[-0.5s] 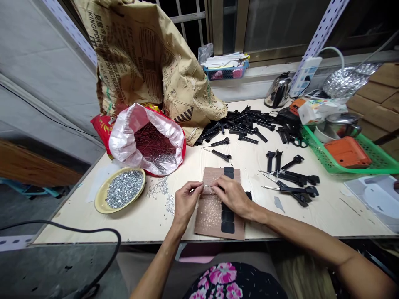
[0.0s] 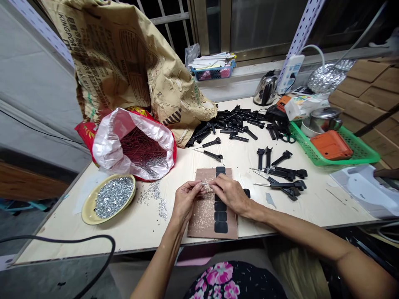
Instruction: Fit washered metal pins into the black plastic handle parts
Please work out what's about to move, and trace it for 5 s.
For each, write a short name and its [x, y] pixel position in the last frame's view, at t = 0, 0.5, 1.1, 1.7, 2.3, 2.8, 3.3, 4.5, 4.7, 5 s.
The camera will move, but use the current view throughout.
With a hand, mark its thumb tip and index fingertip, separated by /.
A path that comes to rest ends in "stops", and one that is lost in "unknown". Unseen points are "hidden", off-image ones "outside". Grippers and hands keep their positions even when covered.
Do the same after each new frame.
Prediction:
black plastic handle with metal pin: [228, 189] [247, 181] [247, 179] [245, 190] [250, 180] [252, 188] [253, 186] [247, 190] [248, 181] [247, 194]
left hand: [203, 185]/[201, 182] [204, 185]/[204, 181] [212, 189]/[211, 177] stops
right hand: [213, 187]/[210, 186] [229, 181]/[226, 180] [232, 181]/[231, 183] [231, 197]/[233, 200] [234, 182]/[232, 183] [235, 188]/[235, 189] [238, 186]/[235, 186] [232, 186]/[234, 191] [231, 186]/[233, 193] [232, 194]/[234, 198]

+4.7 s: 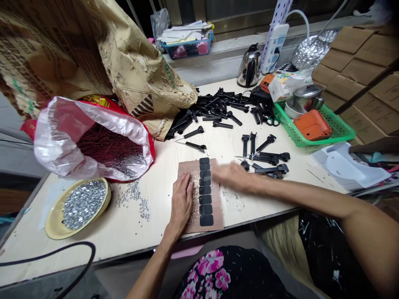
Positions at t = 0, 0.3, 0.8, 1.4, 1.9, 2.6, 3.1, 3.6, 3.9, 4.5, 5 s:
black plastic handle with metal pin: [231, 172] [230, 186] [229, 188] [230, 186] [233, 184] [234, 181] [252, 158] hidden hidden hidden hidden
black plastic handle with metal pin: [196, 146] [196, 146] [196, 146] [196, 146] [196, 146] [196, 146] [196, 146] [196, 146] [199, 144] [191, 175] [176, 192]
left hand: [192, 183]/[192, 173] [191, 183]/[191, 173] [191, 183]/[191, 173] [190, 184]/[191, 174] [190, 184]/[191, 174] [190, 184]/[191, 174] [188, 184]/[189, 173] [145, 217]/[147, 204] [139, 209]/[146, 202] [144, 206]/[148, 207] [139, 198]/[142, 195]
right hand: [213, 179]/[216, 186] [214, 187]/[218, 190] [212, 185]/[216, 189] [212, 176]/[215, 181] [213, 193]/[218, 194] [213, 195]/[217, 199] [227, 161]/[228, 160] [183, 146]/[183, 146] [181, 149]/[181, 147] [173, 179]/[171, 177] [156, 198]/[149, 194]

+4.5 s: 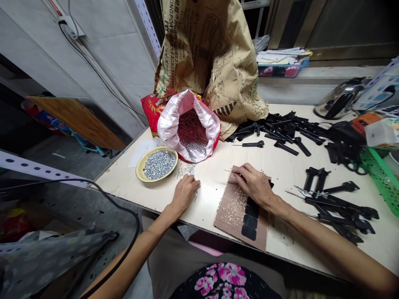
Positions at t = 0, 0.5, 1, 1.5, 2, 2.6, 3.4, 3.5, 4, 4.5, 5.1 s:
black plastic handle with metal pin: [252, 179] [238, 187] [245, 185] [255, 186] [259, 181] [294, 192] [288, 204] [301, 190] [286, 210] stops
left hand: [199, 184]/[199, 187] [209, 176]/[208, 176] [217, 174]/[216, 171] [226, 172]/[225, 169] [237, 167]/[234, 163] [244, 178]/[242, 173] [247, 185]/[247, 173] [247, 184]/[246, 173] stops
right hand: [237, 175]/[233, 172] [221, 183]/[215, 178] [228, 180]/[223, 175] [239, 178]/[235, 177] [247, 173]/[243, 175] [275, 182]/[271, 182] [275, 195]/[270, 201] [277, 193]/[272, 200] [272, 203]/[269, 209] [272, 206]/[272, 212] [271, 207]/[267, 209]

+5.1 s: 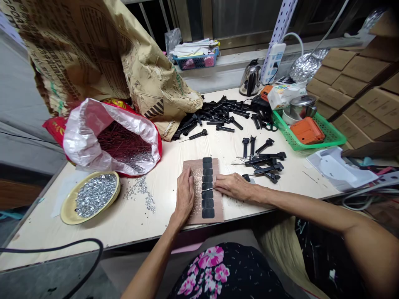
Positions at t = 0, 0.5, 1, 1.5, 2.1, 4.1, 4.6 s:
black plastic handle with metal pin: [232, 182] [234, 172] [233, 188] [235, 156] hidden hidden hidden
black plastic handle with metal pin: [198, 135] [198, 135] [198, 135] [198, 135] [201, 139] hidden [192, 188]
left hand: [192, 178]/[191, 168] [192, 177]/[191, 167] [191, 178]/[190, 168] [191, 179]/[190, 168] [139, 208]/[143, 204] [159, 200]/[164, 200] [157, 190]/[161, 188]
right hand: [217, 187]/[217, 190] [218, 173]/[218, 174] [218, 189]/[219, 192] [217, 156]/[220, 159] [187, 141]/[188, 142] unknown

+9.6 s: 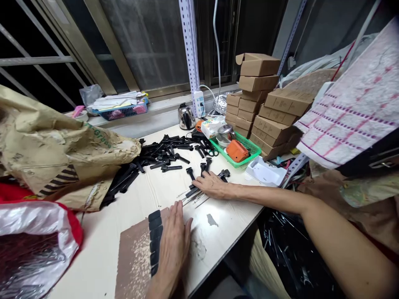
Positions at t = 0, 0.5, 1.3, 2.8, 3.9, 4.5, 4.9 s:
large bunch of black pinned handles: [203, 186] [209, 148] hidden hidden hidden hidden hidden
small bunch of black pinned handles: [206, 166] [206, 166] [206, 166] [307, 213] hidden hidden hidden
left hand: [191, 219]/[183, 200] [213, 216]/[204, 193] unknown
right hand: [201, 185]/[196, 185] [228, 159]/[219, 143] [233, 191]/[225, 182] [311, 230]/[316, 218] [163, 175]/[163, 175] [181, 164]/[181, 163] [181, 154]/[182, 151]

